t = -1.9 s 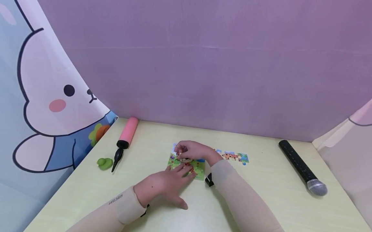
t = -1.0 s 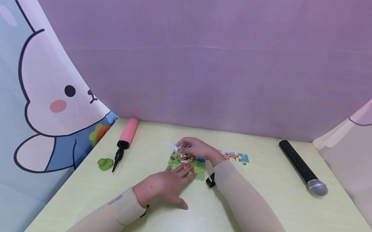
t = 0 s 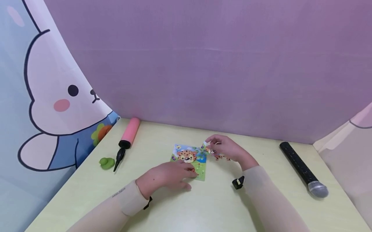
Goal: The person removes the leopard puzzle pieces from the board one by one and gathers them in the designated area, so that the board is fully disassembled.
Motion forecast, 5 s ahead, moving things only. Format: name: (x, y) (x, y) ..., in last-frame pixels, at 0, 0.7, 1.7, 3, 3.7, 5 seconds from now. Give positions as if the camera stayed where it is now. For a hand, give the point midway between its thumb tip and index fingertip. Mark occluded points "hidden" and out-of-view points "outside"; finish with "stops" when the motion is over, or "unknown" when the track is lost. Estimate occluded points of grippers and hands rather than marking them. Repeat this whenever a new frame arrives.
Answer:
puzzle piece with leopard cheek and grass: (206, 149) (217, 162) (217, 164) stops
left hand: (193, 182) (185, 170) (176, 158) unknown
right hand: (206, 145) (216, 161) (215, 165) (208, 156) (188, 147) (185, 158)

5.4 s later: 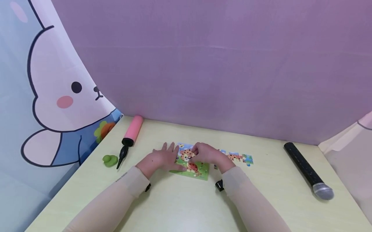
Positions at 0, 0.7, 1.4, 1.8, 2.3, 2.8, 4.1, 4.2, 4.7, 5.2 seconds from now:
puzzle piece with leopard face: (191, 159) (191, 156) (192, 155) (192, 154) (194, 152) (201, 151) (233, 165) (234, 167) stops
right hand: (189, 158) (189, 157) (191, 155) (191, 155) (193, 150) (200, 149) (232, 159) (232, 161) (232, 162) (232, 164)

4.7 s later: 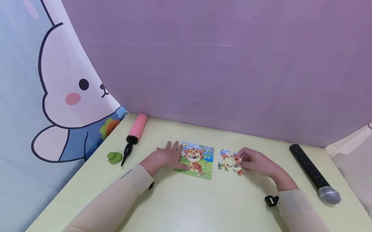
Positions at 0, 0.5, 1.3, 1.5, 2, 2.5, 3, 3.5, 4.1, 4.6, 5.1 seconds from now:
right hand: (236, 162) (236, 165) (234, 162) (233, 157) (220, 147) (201, 152) (200, 158) stops

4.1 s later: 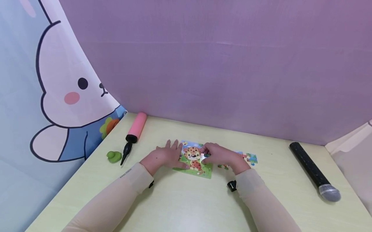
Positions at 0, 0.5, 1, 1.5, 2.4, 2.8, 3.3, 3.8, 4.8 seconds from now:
blue and green puzzle piece: (205, 157) (207, 156) (207, 156) (206, 157) (204, 157) (203, 156) (209, 155) (231, 157) (253, 170)
right hand: (200, 158) (200, 158) (200, 157) (200, 157) (203, 153) (203, 153) (209, 150) (230, 150) (249, 167)

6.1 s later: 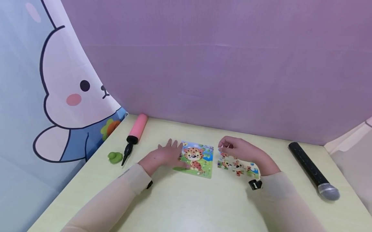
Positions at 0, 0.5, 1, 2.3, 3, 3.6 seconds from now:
green grass corner puzzle piece: (180, 169) (180, 169) (180, 169) (182, 163) (182, 161) (182, 158)
right hand: (219, 150) (197, 150) (182, 155) (183, 163) (183, 163) (182, 159)

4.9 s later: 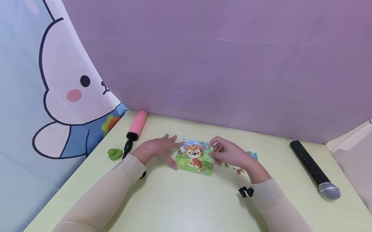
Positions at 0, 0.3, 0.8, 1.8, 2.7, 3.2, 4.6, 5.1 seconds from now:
green grass corner puzzle piece: (209, 155) (215, 160) (223, 173) stops
right hand: (208, 152) (216, 158) (222, 170) (223, 167) (207, 153) (193, 154) (191, 164) (191, 164)

